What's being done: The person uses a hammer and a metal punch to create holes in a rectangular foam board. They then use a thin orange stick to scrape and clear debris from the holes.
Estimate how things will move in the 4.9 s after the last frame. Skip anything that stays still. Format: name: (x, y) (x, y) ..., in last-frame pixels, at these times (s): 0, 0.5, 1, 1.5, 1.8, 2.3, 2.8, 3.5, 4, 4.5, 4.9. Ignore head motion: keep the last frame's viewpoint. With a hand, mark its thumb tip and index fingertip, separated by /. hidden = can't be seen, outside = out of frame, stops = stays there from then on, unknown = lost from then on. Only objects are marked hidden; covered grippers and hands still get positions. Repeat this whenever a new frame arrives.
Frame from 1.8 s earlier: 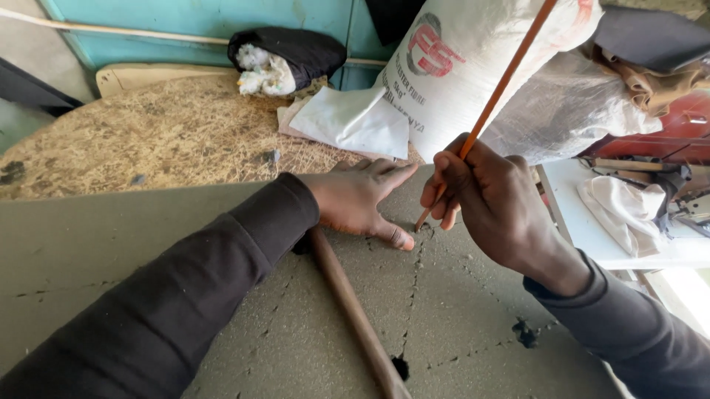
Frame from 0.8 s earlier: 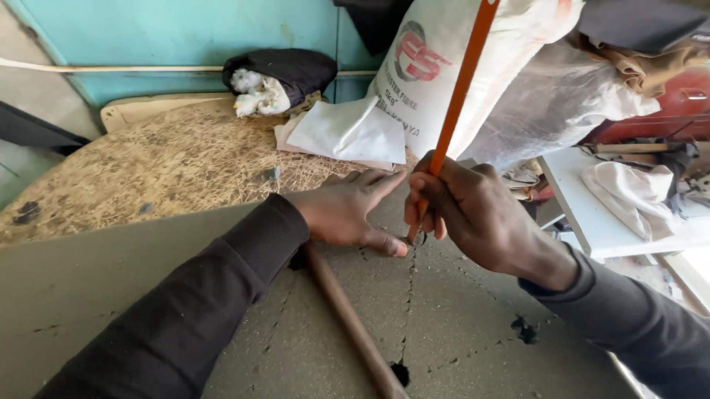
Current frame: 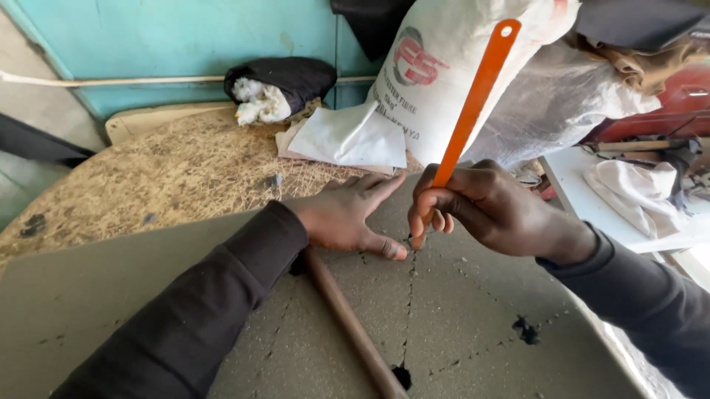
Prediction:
orange hacksaw blade: (464, 131) (506, 124) (470, 118) (485, 124) (476, 136) (495, 139) (491, 142) (487, 145) (542, 136) (569, 142) (613, 139)
small grey foam plug: hidden hidden hidden hidden hidden (419, 239) (419, 239) (419, 239) (429, 235) (431, 223) (392, 141)
left hand: (405, 257)/(406, 170) (407, 254)/(407, 168) (410, 258)/(406, 169) (413, 260)/(404, 172) (413, 264)/(404, 172) (410, 263)/(400, 176) (410, 260)/(404, 172) (412, 260)/(405, 174) (428, 244)/(425, 230) (428, 208)/(426, 213) (386, 145)/(380, 120)
right hand: (429, 203)/(413, 226) (448, 187)/(430, 211) (428, 208)/(417, 220) (425, 223)/(417, 223) (422, 228)/(425, 217) (425, 229)/(429, 216) (439, 224)/(444, 210) (445, 205)/(439, 189) (497, 168)/(475, 174) (538, 156)/(512, 161) (564, 155)/(536, 153)

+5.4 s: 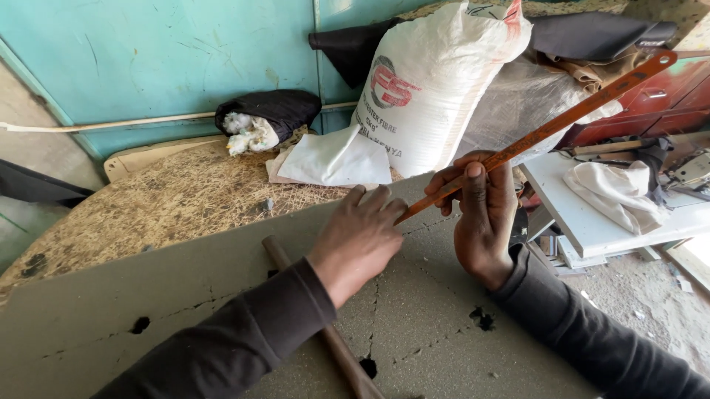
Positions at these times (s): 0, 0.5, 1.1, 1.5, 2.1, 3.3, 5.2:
orange hacksaw blade: (532, 137) (538, 139) (539, 150) (542, 151) (546, 160) (555, 100) (450, 254)
left hand: (379, 240)/(384, 241) (373, 235)/(378, 239) (364, 247)/(371, 249) (363, 244)/(368, 246) (360, 247)/(375, 253) (366, 187)/(366, 186) (409, 268)/(376, 256)
right hand: (478, 166)/(457, 164) (480, 168)/(457, 166) (481, 171)/(457, 170) (486, 172)/(462, 172) (490, 178)/(463, 175) (518, 131)/(496, 129) outside

